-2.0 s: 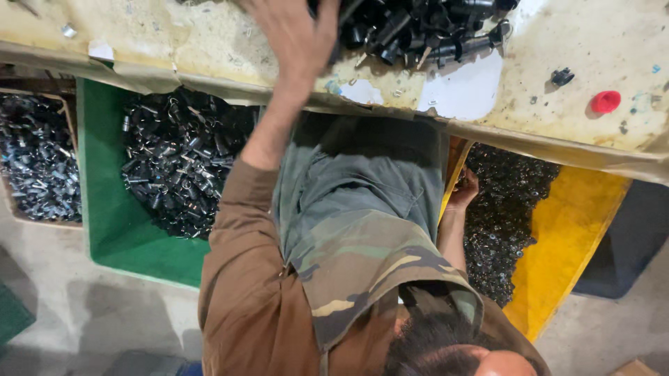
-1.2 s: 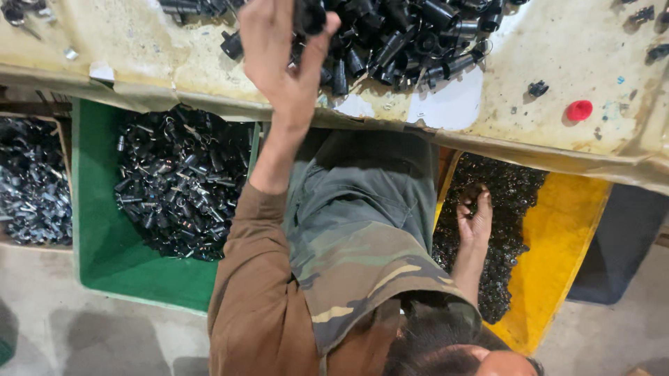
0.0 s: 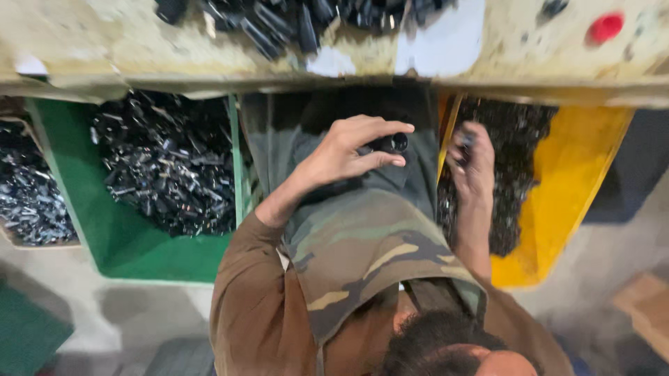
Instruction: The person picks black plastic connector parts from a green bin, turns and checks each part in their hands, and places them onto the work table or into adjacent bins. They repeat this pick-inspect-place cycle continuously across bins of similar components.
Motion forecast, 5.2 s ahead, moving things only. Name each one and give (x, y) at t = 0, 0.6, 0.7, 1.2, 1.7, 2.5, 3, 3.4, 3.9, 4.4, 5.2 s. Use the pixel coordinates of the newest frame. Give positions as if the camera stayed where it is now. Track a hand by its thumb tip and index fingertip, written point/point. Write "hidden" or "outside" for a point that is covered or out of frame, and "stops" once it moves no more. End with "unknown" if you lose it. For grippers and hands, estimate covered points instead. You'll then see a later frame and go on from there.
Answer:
black cylindrical connector housing: (389, 143) (368, 145) (367, 144) (371, 151) (355, 156) hidden hidden hidden hidden hidden hidden
handful of small black connector inserts: (464, 144) (407, 142) (408, 141) (407, 148) (398, 149) (408, 162) (402, 151) (399, 154) (397, 130) (399, 154) (397, 141)
left hand: (399, 163)/(408, 126) (372, 163)/(368, 123) (373, 163)/(370, 123) (375, 162)/(374, 124) (363, 165)/(358, 136) unknown
right hand: (484, 140)/(471, 131) (375, 152)/(393, 136) (376, 152)/(397, 135) (386, 147)/(389, 139) (378, 151)/(379, 141) (424, 150)/(401, 138) (399, 139)/(392, 129) (378, 153)/(377, 145) (401, 114)/(391, 112) (401, 136)/(388, 127) (372, 147)/(372, 139)

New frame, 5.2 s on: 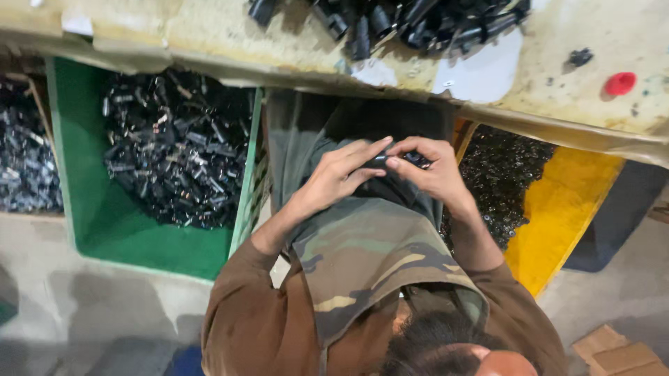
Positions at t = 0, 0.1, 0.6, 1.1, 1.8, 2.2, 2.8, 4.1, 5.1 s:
black cylindrical connector housing: (376, 160) (379, 161) (380, 151) (358, 131) (371, 152) (358, 169) hidden hidden hidden
black cylindrical connector housing: (262, 10) (262, 10) (262, 10) (262, 10) (262, 10) (262, 10) (262, 10) (362, 162) hidden
handful of small black connector inserts: (417, 160) (419, 160) outside (389, 168) (402, 156) (388, 175) (403, 171) (393, 167) (414, 161)
left hand: (378, 175)/(388, 137) (380, 176)/(390, 138) (386, 168)/(396, 128) (368, 146)/(370, 113) (374, 168)/(387, 135) (362, 180)/(373, 148) (265, 73)/(237, 55) (365, 174)/(377, 142) (365, 50)/(379, 22)
right hand: (392, 163)/(393, 155) (397, 162)/(396, 153) outside (393, 145)/(375, 135) (386, 156)/(388, 149) (372, 179)/(368, 168) (406, 147)/(388, 146) (378, 171)/(376, 160) (418, 149)/(401, 137)

